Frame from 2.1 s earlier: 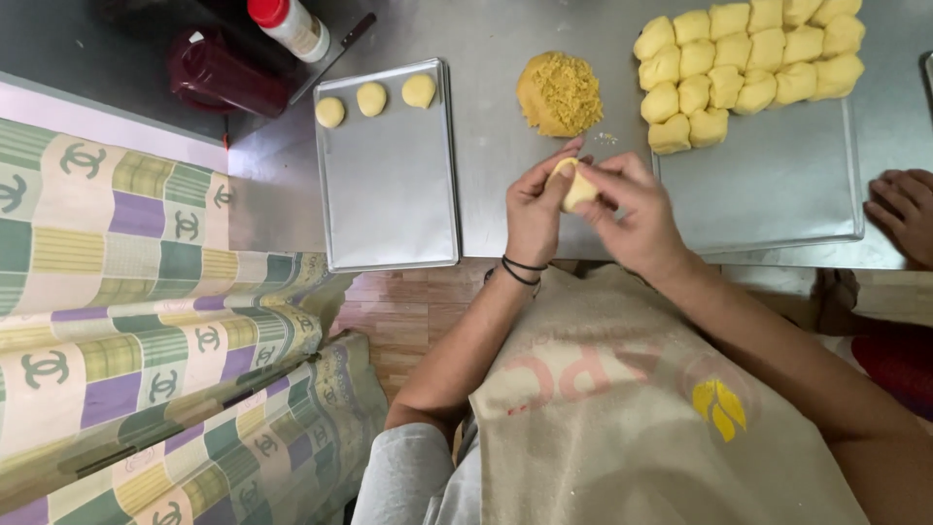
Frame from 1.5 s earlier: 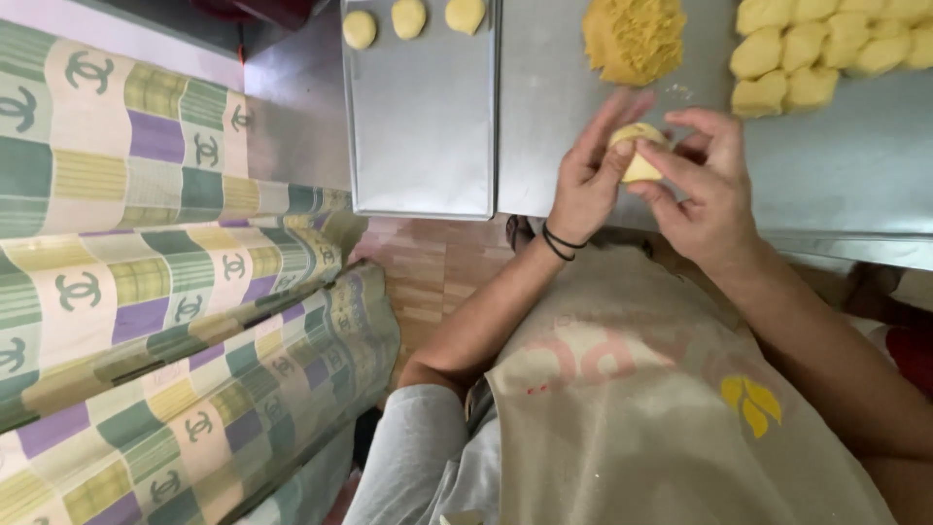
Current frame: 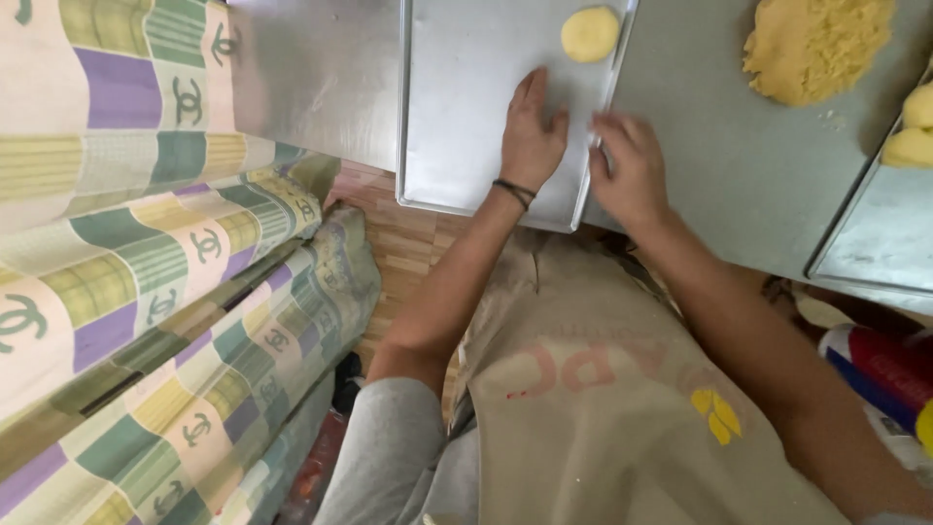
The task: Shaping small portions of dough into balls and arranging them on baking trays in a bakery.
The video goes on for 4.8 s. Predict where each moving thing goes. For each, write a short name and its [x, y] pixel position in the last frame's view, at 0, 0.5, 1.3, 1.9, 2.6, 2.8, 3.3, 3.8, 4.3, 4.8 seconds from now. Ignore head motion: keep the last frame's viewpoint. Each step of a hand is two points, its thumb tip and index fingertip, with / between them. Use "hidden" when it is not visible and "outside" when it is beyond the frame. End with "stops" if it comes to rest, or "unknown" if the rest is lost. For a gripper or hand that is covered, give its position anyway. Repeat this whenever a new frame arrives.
yellow dough ball: outside outside outside [652, 173] [660, 194] [673, 199] [649, 158] [719, 143] [731, 187] [858, 200]
pinch of crumbly yellow filling: hidden hidden hidden hidden [863, 52] [862, 54] [896, 68] [741, 152] [740, 201] hidden
left hand: [560, 109]/[544, 68] [599, 60]/[598, 14] [842, 192]/[853, 131] [668, 177]/[666, 146] [689, 201]/[671, 169] [694, 207]/[691, 178] [682, 160]/[667, 134] [719, 118]/[722, 98] [738, 194]/[758, 140] [890, 221]/[917, 173]
right hand: [600, 145]/[592, 124] [825, 250]/[825, 248] outside [849, 94]/[872, 73] [856, 57]/[874, 34] [851, 63]/[867, 48] [883, 76]/[891, 62] [756, 177]/[772, 158] [782, 191]/[796, 170] outside

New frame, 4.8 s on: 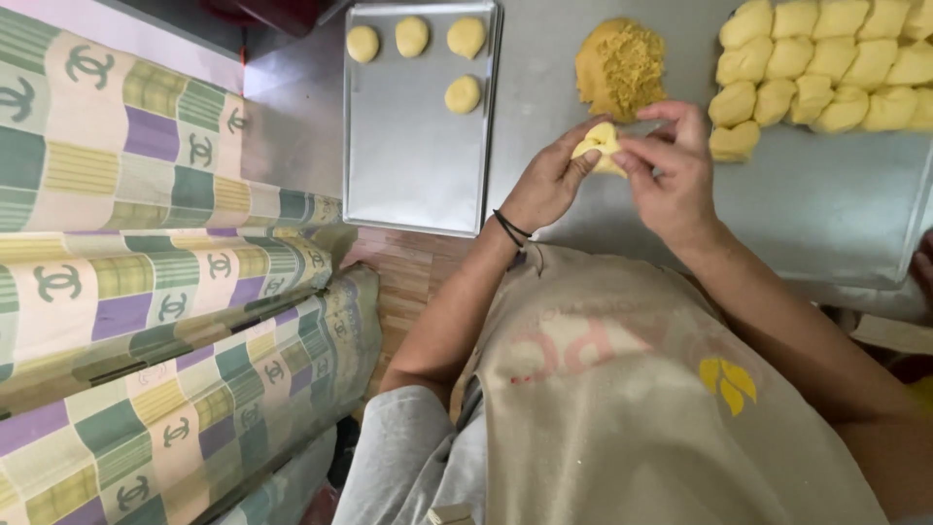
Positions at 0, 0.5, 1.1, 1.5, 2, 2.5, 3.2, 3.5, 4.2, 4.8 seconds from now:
yellow dough ball: [601, 149] [589, 127] [576, 122] [613, 156] [619, 200] [615, 210] [414, 89] [430, 92] [414, 94] [414, 94]
yellow dough ball: [733, 141] [733, 141] [733, 141] [733, 141] [733, 141] [733, 141] [733, 141] [733, 141] [736, 143] [532, 182]
left hand: [601, 150]/[609, 115] [584, 100]/[594, 81] [568, 103]/[582, 85] [617, 150]/[622, 83] [550, 204]/[536, 174] [448, 205]/[444, 184] [409, 133]/[395, 109] [446, 104]/[430, 72] [539, 156]/[539, 120] [524, 162]/[537, 164]
right hand: [618, 148]/[621, 138] [614, 126]/[606, 106] [568, 150]/[576, 103] [616, 142]/[624, 92] [613, 195]/[613, 198] [619, 179]/[631, 181] [445, 150]/[439, 151] [565, 240]/[561, 237] [722, 150]/[752, 142] [652, 127]/[664, 105]

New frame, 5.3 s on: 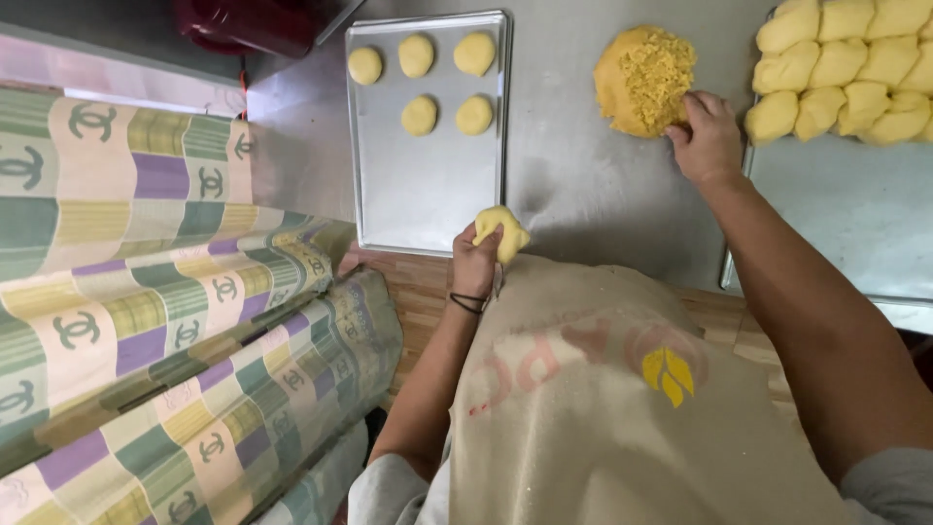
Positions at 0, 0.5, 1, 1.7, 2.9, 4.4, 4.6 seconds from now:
yellow dough ball: [500, 232] [550, 221] [535, 209] [507, 180] [604, 199] [625, 230] [622, 235]
pinch of crumbly yellow filling: hidden [679, 121] [671, 152] [516, 181] hidden hidden hidden
left hand: [500, 227]/[503, 222] [547, 227]/[546, 200] [536, 199]/[529, 191] [501, 167]/[506, 155] [616, 191]/[615, 133] [622, 184]/[629, 164] [605, 187]/[638, 167]
right hand: [670, 127]/[683, 98] [680, 125]/[686, 121] [663, 168]/[664, 143] [556, 189]/[555, 156] [611, 181]/[610, 159] [633, 191]/[636, 174] [635, 217]/[624, 196]

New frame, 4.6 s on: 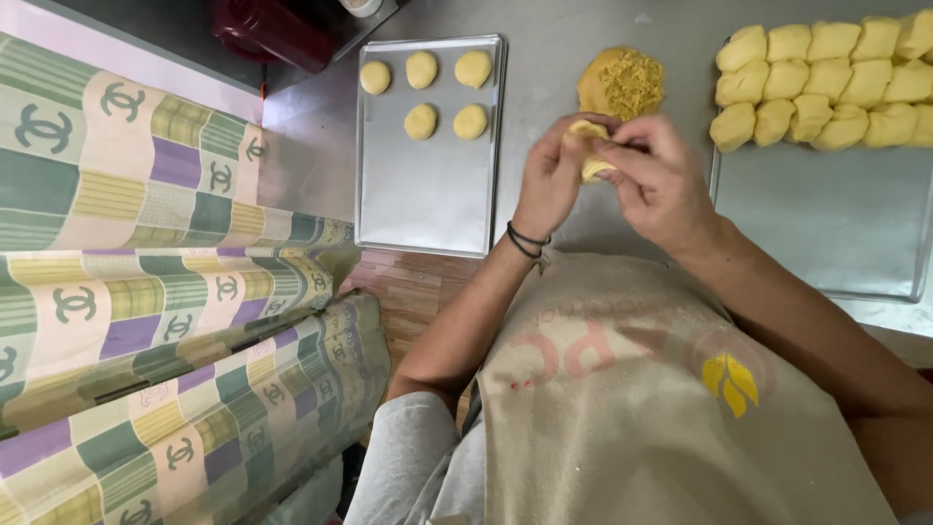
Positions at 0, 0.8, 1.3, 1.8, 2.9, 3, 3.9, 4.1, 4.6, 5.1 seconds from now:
yellow dough ball: [590, 150] [579, 145] [612, 186] [612, 223] [408, 128] [394, 122] stops
yellow dough ball: outside outside outside outside outside outside outside outside [700, 157] [526, 195]
left hand: [579, 131]/[608, 123] [578, 153]/[600, 120] [587, 187]/[572, 154] [510, 228]/[507, 200] [417, 135]/[390, 107] [412, 147]/[399, 113] [510, 253]/[509, 236] [552, 245]/[557, 224] [675, 170]/[654, 122] [536, 203]/[529, 173]
right hand: [606, 161]/[596, 141] [582, 138]/[612, 84] [620, 184]/[614, 183] [627, 187]/[637, 167] [514, 242]/[506, 238] [594, 237]/[584, 231] outside [925, 114]/outside [694, 182]/[717, 123] [678, 96]/[690, 88]

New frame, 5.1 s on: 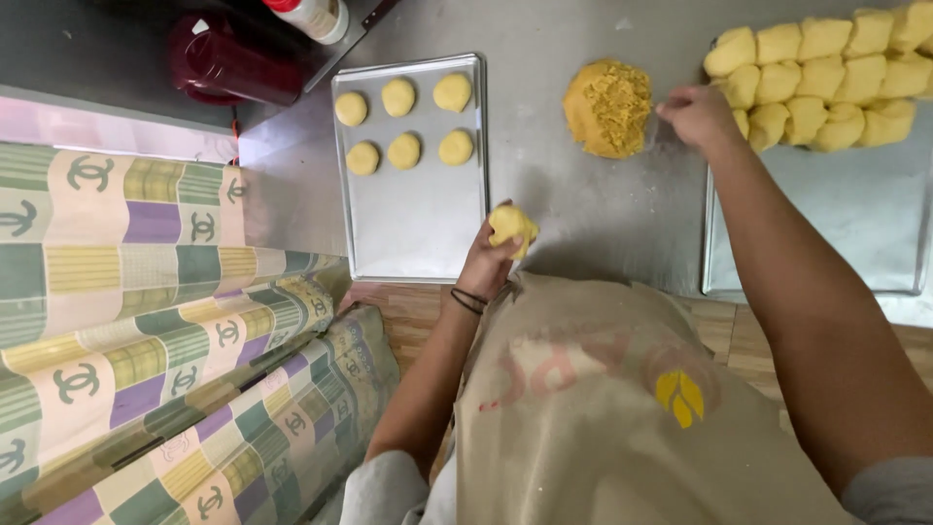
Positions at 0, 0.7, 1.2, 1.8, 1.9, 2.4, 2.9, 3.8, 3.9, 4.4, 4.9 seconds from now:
yellow dough ball: [510, 229] [523, 258] [522, 244] [530, 188] [529, 190] [557, 187] [571, 192] [520, 236] [528, 224] [614, 210] [608, 210]
pinch of crumbly yellow filling: hidden [658, 86] [663, 114] [562, 172] [540, 190] [559, 195] [570, 204] hidden hidden hidden hidden
left hand: [522, 239]/[512, 202] [518, 251]/[521, 237] [527, 238]/[522, 232] [520, 180]/[523, 178] [512, 176]/[523, 173] [550, 171]/[549, 148] [573, 190]/[574, 153] [513, 230]/[513, 189] [517, 215]/[520, 188] [597, 195]/[628, 185] [597, 196]/[613, 176]
right hand: [658, 108]/[669, 97] [648, 91]/[650, 77] [666, 116]/[662, 107] [575, 182]/[577, 163] [550, 197]/[551, 177] [569, 194]/[574, 168] [589, 187]/[584, 168] [513, 261]/[511, 248] [513, 254]/[518, 250] [636, 229]/[621, 214] [612, 253]/[616, 206]

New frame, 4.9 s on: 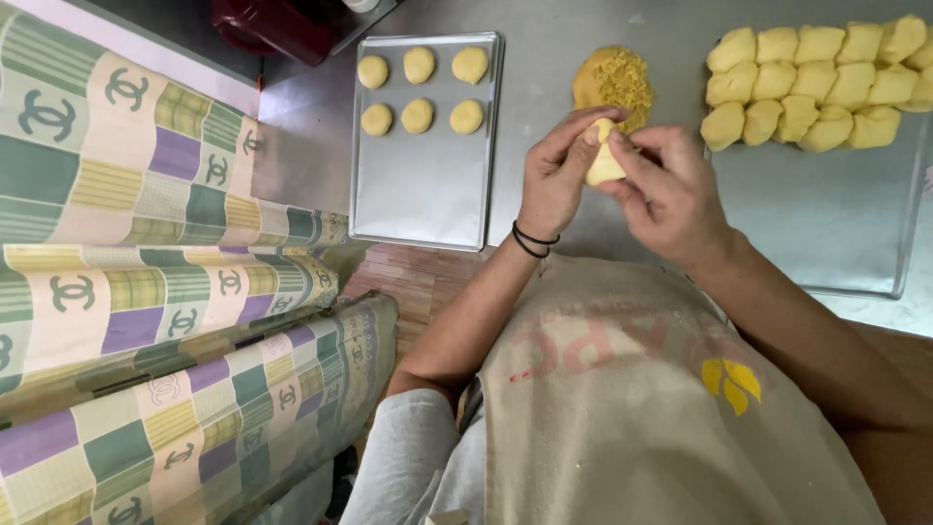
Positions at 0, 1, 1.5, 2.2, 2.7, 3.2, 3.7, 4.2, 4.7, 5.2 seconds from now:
yellow dough ball: [605, 152] [628, 216] [608, 226] [468, 157] [466, 166] stops
yellow dough ball: [873, 127] [873, 127] [873, 127] [873, 127] [873, 127] [912, 126] [667, 156] [555, 199] [499, 257] [487, 243]
pinch of crumbly yellow filling: hidden hidden hidden hidden hidden hidden hidden hidden [616, 51] [650, 55]
left hand: [596, 130]/[613, 110] [523, 230]/[518, 205] [439, 245]/[437, 226] [475, 170]/[458, 141] [463, 186]/[453, 161] [587, 230]/[595, 205] [695, 170]/[692, 144] [558, 218]/[559, 180] [493, 247]/[491, 233] [496, 238]/[488, 229]
right hand: [604, 183]/[612, 134] [652, 181]/[655, 196] [608, 223]/[625, 219] [523, 253]/[519, 258] [818, 205]/[814, 204] [910, 113]/outside [662, 166]/[673, 146] [602, 182]/[602, 170] [611, 60]/[620, 51] [651, 61]/[648, 63]

